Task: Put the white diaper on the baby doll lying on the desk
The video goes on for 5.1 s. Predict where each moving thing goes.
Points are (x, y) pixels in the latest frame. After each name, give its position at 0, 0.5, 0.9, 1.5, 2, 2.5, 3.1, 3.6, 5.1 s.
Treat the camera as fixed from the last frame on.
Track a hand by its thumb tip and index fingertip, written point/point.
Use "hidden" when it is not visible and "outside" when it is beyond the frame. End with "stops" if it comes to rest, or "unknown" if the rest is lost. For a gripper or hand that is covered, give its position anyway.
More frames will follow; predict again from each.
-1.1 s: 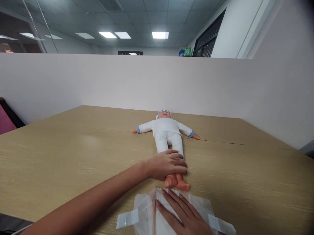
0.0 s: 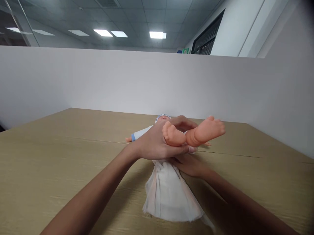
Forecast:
white diaper: (169, 194) (170, 186) (170, 186) (170, 186) (171, 185) (173, 159) (169, 168) (173, 169) (172, 172)
baby doll in white outfit: (166, 133) (171, 141) (169, 144) stops
left hand: (199, 154)/(200, 136) (197, 196)/(202, 169) (146, 214)/(162, 187) (143, 197)/(164, 190) (160, 213)/(162, 194) (163, 143)/(160, 147) (161, 144)/(158, 152) (177, 151)/(178, 150) (193, 168)/(185, 154)

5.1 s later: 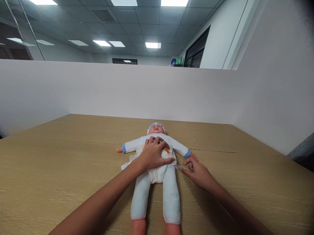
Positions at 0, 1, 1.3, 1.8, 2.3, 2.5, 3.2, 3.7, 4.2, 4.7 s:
white diaper: (160, 167) (159, 170) (157, 169) (158, 168) (153, 164) (153, 167) (155, 167) (152, 165) (157, 164) (157, 164)
left hand: (175, 161)/(169, 150) (174, 161)/(169, 149) (172, 160)/(167, 144) (171, 160)/(167, 142) (130, 161)/(126, 160) (131, 164)/(124, 165) (148, 141)/(147, 148) (141, 148)/(140, 147) (154, 179)/(146, 180) (154, 178)/(149, 179)
right hand: (180, 167)/(185, 167) (181, 149)/(187, 157) (163, 144)/(167, 151) (170, 164)/(164, 149) (156, 150)/(155, 152) (145, 149)/(149, 151) (147, 146)/(151, 152) (158, 149)/(156, 150) (165, 181)/(167, 185) (161, 188)/(160, 184)

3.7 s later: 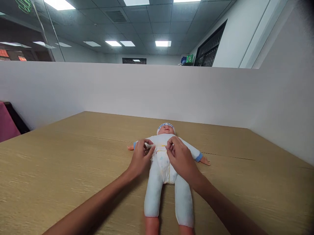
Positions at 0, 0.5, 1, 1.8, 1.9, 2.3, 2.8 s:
left hand: (154, 147)/(152, 146) (167, 179)/(159, 179) (167, 178)/(162, 178) (165, 173)/(156, 163) (165, 173)/(156, 163) (166, 171)/(162, 175) (158, 171)/(157, 168)
right hand: (171, 149)/(169, 150) (177, 181)/(179, 186) (174, 188)/(173, 184) (177, 176)/(181, 175) (178, 176)/(181, 174) (176, 177)/(177, 181) (184, 180)/(182, 177)

